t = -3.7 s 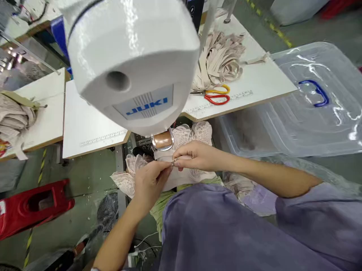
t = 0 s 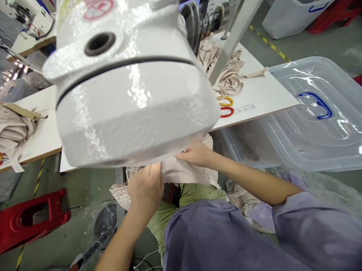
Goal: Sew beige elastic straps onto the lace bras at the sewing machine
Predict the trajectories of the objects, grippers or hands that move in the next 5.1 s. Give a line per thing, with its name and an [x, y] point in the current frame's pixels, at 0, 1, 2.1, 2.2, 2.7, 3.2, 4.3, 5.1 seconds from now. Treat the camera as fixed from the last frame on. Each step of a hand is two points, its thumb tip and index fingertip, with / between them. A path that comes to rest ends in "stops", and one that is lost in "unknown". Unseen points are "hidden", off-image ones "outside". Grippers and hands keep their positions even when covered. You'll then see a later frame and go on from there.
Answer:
beige lace bra: [186, 169] [169, 198] [189, 190] [194, 186] [198, 197] [181, 199] [178, 195] [185, 198]
red and yellow scissors: [225, 107] [225, 107] [225, 107] [225, 107] [226, 148] [188, 192] [190, 188] [218, 105]
left hand: [157, 168]/[161, 159] [143, 193]/[143, 190] [164, 178]/[166, 186] [166, 178]/[166, 186] [170, 180]/[171, 181] [165, 186]/[172, 186] [157, 178]/[162, 183] [171, 181]/[171, 186]
right hand: [171, 150]/[161, 141] [148, 181]/[152, 180] [186, 156]/[179, 154] [215, 120]/[205, 113] [228, 150]/[223, 142] [192, 198]/[185, 186] [193, 194]/[187, 183] [194, 217]/[180, 185]

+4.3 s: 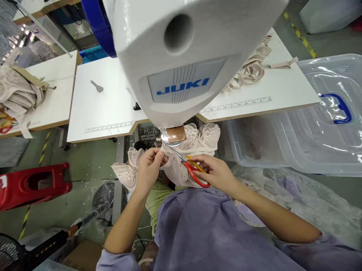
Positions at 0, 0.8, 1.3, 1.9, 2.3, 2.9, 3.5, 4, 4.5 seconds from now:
beige lace bra: [180, 167] [187, 170] [203, 150] [197, 140] [201, 139] [193, 141] [190, 143] [204, 151] [224, 190]
red and yellow scissors: [191, 166] [235, 86] stops
left hand: [163, 150]/[166, 155] [176, 154]/[174, 160] [180, 145]/[180, 143] [173, 137]/[174, 132] [172, 139]/[173, 133] [170, 138]/[171, 133] [173, 139]/[174, 135] [179, 167]/[185, 166] [220, 171]/[206, 182]
right hand: [194, 170]/[189, 161] [194, 185]/[183, 160] [187, 125]/[190, 125] [175, 111]/[176, 109] [175, 109]/[175, 109] [210, 132]/[212, 128] [216, 164]/[212, 161] [250, 161]/[247, 163] [223, 94]/[222, 95]

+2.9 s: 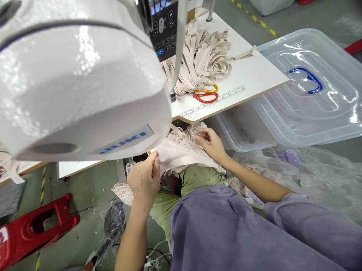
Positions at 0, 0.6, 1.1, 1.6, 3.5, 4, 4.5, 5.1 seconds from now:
beige lace bra: [181, 152] [181, 152] [195, 159] [222, 199] [201, 189] [200, 195] [201, 200] [179, 178]
left hand: [155, 159]/[156, 152] [158, 160]/[159, 154] [171, 186]/[178, 182] [212, 180]/[204, 193] [177, 177]/[177, 183] [187, 189]/[178, 199] [180, 184]/[173, 197] [158, 168]/[162, 157]
right hand: [196, 137]/[198, 132] [213, 164]/[209, 162] [242, 156]/[240, 158] [195, 103]/[195, 103] [199, 173]/[191, 170] unknown

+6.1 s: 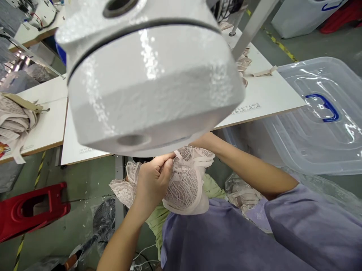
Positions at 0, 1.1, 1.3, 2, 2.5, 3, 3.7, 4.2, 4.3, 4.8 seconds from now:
beige lace bra: [187, 181] [186, 178] [186, 178] [189, 169] [191, 168] [191, 166] [190, 164] [192, 164] [192, 163] [183, 167]
left hand: [170, 160]/[174, 154] [170, 156]/[175, 153] [170, 157]/[175, 152] [165, 164]/[168, 159] [169, 167]/[172, 158] [181, 169]/[174, 154] [183, 166]/[177, 149] [183, 166]/[179, 149] [180, 166]/[177, 150] [172, 162]/[156, 149]
right hand: [169, 134]/[175, 132] [169, 133]/[174, 133] [170, 133]/[174, 133] [166, 131]/[166, 130] [169, 132]/[169, 132] [171, 132]/[170, 132] [171, 129]/[170, 130] [171, 130]/[169, 129] [170, 130]/[169, 128] [183, 145]/[183, 140]

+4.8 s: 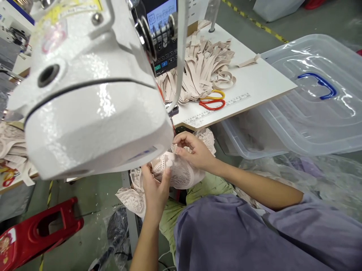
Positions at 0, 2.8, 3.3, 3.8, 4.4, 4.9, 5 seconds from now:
beige lace bra: [178, 170] hidden [169, 192] [167, 189] [164, 187] [167, 185] [167, 185]

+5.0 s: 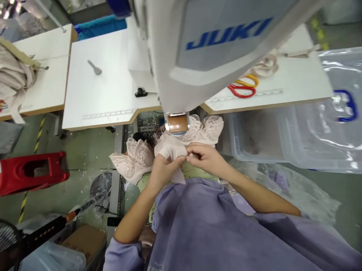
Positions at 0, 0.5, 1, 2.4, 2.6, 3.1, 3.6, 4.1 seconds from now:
beige lace bra: [173, 149] [177, 145] [182, 145] [184, 145] [183, 146] [182, 133] [176, 132] [177, 129]
left hand: [187, 157]/[185, 159] [184, 151]/[183, 153] [194, 152]/[194, 150] [192, 143]/[189, 147] [189, 144]/[187, 145] [183, 162]/[173, 126] [172, 144]/[181, 125] [175, 142]/[182, 122]
right hand: [187, 157]/[186, 160] [196, 150]/[195, 146] [198, 152]/[195, 152] [193, 146]/[191, 148] [194, 146]/[192, 147] [189, 121]/[189, 121] [188, 119]/[183, 121] [193, 116]/[186, 118]

